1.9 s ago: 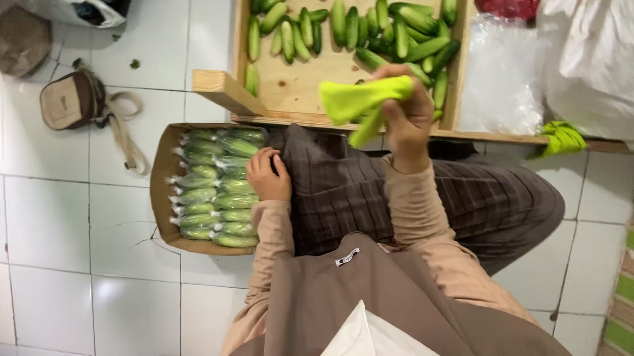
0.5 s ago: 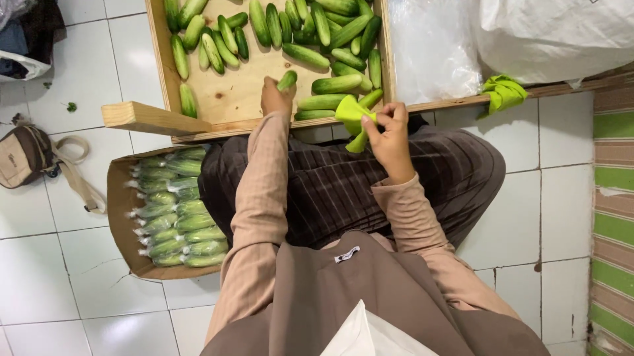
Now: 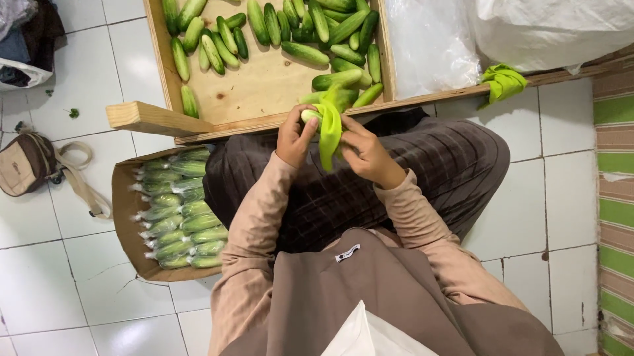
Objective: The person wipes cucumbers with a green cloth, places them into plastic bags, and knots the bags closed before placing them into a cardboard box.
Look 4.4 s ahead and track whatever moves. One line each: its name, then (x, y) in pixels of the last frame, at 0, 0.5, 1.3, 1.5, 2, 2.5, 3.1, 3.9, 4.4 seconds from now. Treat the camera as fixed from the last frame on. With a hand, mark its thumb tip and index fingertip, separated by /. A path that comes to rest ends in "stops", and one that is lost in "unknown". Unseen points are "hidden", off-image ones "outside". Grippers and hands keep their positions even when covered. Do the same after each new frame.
lime green cloth: (331, 119) (331, 148) (323, 158) (324, 158) (339, 137) (357, 137) (345, 137) (351, 135) (346, 136)
small green cucumber: (313, 118) (319, 133) (320, 136) (320, 135) (333, 130) (346, 138) (328, 147) stops
left hand: (313, 118)/(316, 108) (319, 132)/(317, 120) (319, 139)/(324, 122) (311, 134)/(324, 112) (328, 144)/(325, 131) (351, 167)/(352, 134) (347, 156)/(332, 136) (336, 126)/(342, 132) (327, 121)/(330, 136)
right hand: (337, 140)/(323, 144) (319, 147)/(326, 141) (314, 151)/(319, 121) (324, 141)/(318, 136) (343, 126)/(338, 142) (370, 107)/(363, 119) (349, 113)/(353, 122) (348, 118)/(354, 123) (360, 115)/(361, 138)

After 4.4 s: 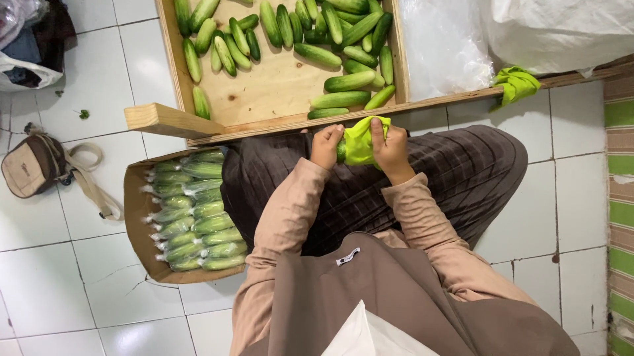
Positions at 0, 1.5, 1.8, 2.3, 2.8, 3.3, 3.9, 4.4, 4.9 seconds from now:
lime green cloth: (362, 140) (349, 132) (355, 137) (337, 139) (280, 130) (208, 156) (154, 113) (161, 117) (161, 117)
small green cucumber: (343, 151) (339, 119) (338, 121) (302, 124) (227, 168) (166, 194) (181, 179) (286, 150) (426, 129)
left hand: (341, 125)/(343, 140) (321, 125)/(332, 106) (322, 130)/(336, 108) (303, 132)/(298, 114) (244, 166)/(233, 153) (181, 188)/(166, 183) (174, 169)/(167, 170) (281, 146)/(273, 138) (388, 115)/(399, 110)
right hand: (376, 120)/(377, 142) (331, 136)/(333, 127) (348, 123)/(342, 140) (325, 140)/(310, 140) (281, 151)/(252, 124) (195, 140)/(181, 135) (154, 110)/(137, 101) (291, 152)/(286, 141) (420, 135)/(425, 117)

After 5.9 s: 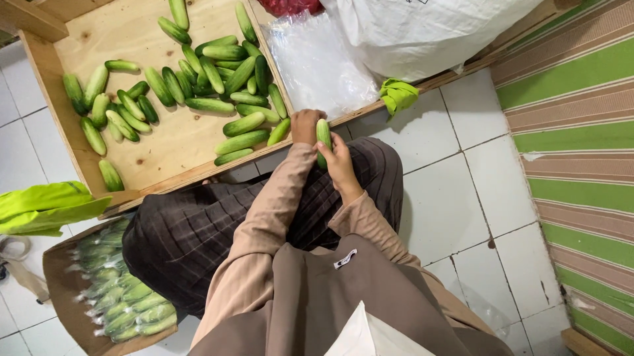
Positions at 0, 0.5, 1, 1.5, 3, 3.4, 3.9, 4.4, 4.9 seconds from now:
small green cucumber: (323, 141) (339, 140) (336, 151) (294, 179) (199, 206) (196, 217) (204, 221) (203, 210) (213, 202)
clear plastic bag: (319, 71) (318, 91) (309, 167) (240, 190) (199, 211) (197, 208) (194, 209) (183, 205) (191, 202)
left hand: (324, 121)/(325, 116) (327, 126)/(329, 127) (283, 170)/(274, 155) (239, 179)/(244, 179) (228, 209)/(218, 199) (226, 212)/(216, 202) (171, 197)/(195, 202) (166, 188)/(173, 189) (174, 192)/(177, 194)
right hand: (319, 141)/(321, 131) (350, 124)/(336, 123) (317, 159)/(329, 144) (287, 191)/(286, 171) (172, 230)/(178, 201) (178, 221)/(177, 220) (174, 215)/(166, 186) (214, 216)/(198, 214) (215, 217)/(207, 213)

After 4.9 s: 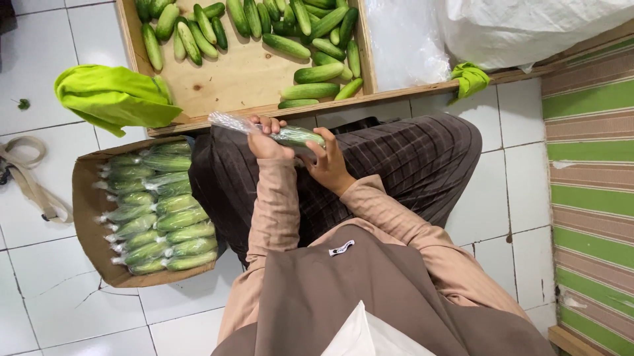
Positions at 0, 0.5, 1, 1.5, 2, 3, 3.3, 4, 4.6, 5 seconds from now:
small green cucumber: (298, 137) (299, 135) (301, 150) (341, 206) (340, 210) (314, 219) hidden hidden hidden hidden
clear plastic bag: (277, 132) (278, 130) (284, 136) (343, 195) (343, 200) (321, 206) (356, 185) (393, 174) (336, 107) (348, 112)
left hand: (251, 121)/(255, 123) (252, 120)/(257, 120) (251, 114)/(267, 108) (357, 168)/(360, 158) (353, 172)/(351, 179) (350, 178)/(341, 192) (350, 192)/(346, 189) (419, 156)/(404, 153) (338, 98)/(331, 100) (341, 108)/(337, 105)
right hand: (300, 153)/(306, 142) (309, 145)/(307, 145) (314, 152)/(314, 150) (341, 166)/(340, 145) (361, 164)/(358, 174) (360, 172)/(351, 165) (375, 184)/(367, 184) (376, 130)/(373, 133) (333, 113)/(333, 114) (353, 122)/(352, 119)

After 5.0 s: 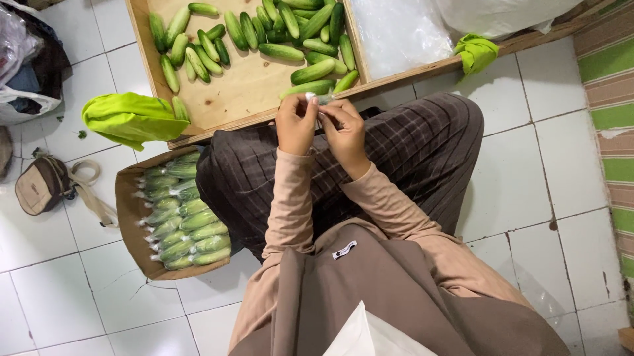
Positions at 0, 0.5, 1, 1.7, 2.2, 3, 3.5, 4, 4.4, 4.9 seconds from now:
small green cucumber: hidden hidden hidden (338, 170) (324, 178) (325, 184) (317, 180) (246, 176) (191, 202) (146, 215)
clear plastic bag: (319, 101) (324, 133) (334, 154) (337, 168) (323, 174) (326, 180) (316, 173) (239, 172) (183, 203) (140, 218)
left hand: (315, 98)/(311, 97) (328, 136)/(323, 128) (330, 142)/(328, 137) (325, 143)/(323, 142) (315, 136)/(311, 130) (331, 147)/(338, 133) (303, 139)/(304, 121) (211, 164)/(206, 156) (169, 210)/(165, 204) (176, 215)/(168, 217)
right hand: (320, 110)/(317, 107) (326, 128)/(331, 128) (328, 137)/(320, 126) (322, 143)/(329, 145) (320, 142)/(320, 144) (338, 135)/(340, 137) (337, 125)/(327, 117) (255, 196)/(246, 175) (199, 212)/(193, 204) (134, 233)/(141, 219)

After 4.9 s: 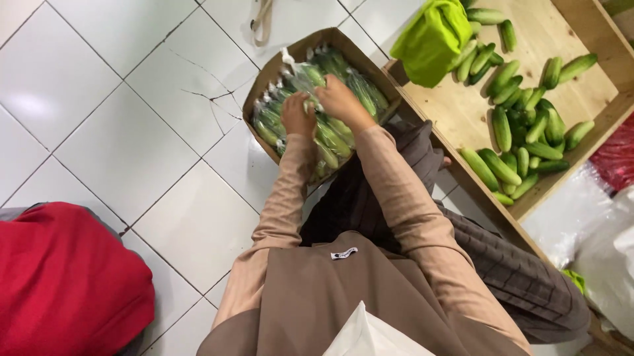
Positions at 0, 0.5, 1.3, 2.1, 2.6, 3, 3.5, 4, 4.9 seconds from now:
lime green cloth: (433, 42) (433, 42) (433, 42) (431, 28) (456, 70) (475, 188) (477, 205) (474, 207) (497, 209)
small green cucumber: (314, 82) (318, 68) (326, 76) hidden hidden hidden hidden hidden hidden
clear plastic bag: (308, 77) (313, 66) (322, 72) hidden hidden hidden hidden hidden hidden
long green cucumber: (501, 130) (501, 130) (501, 130) (501, 130) (501, 130) (501, 130) (501, 130) (505, 135) (536, 157)
left hand: (312, 104)/(308, 96) (333, 107)/(321, 97) (331, 111)/(324, 100) (330, 106)/(324, 100) (325, 105)/(319, 99) (397, 122)/(402, 115) (475, 161)/(480, 157) (504, 141)/(515, 138) (551, 150)/(535, 158)
right hand: (311, 90)/(319, 84) (321, 77)/(329, 72) (321, 87)/(322, 78) (445, 33)/(458, 10) (498, 84)/(503, 89) (514, 203)/(518, 206) (528, 215)/(532, 222) (521, 217)/(526, 222) (564, 231)/(560, 228)

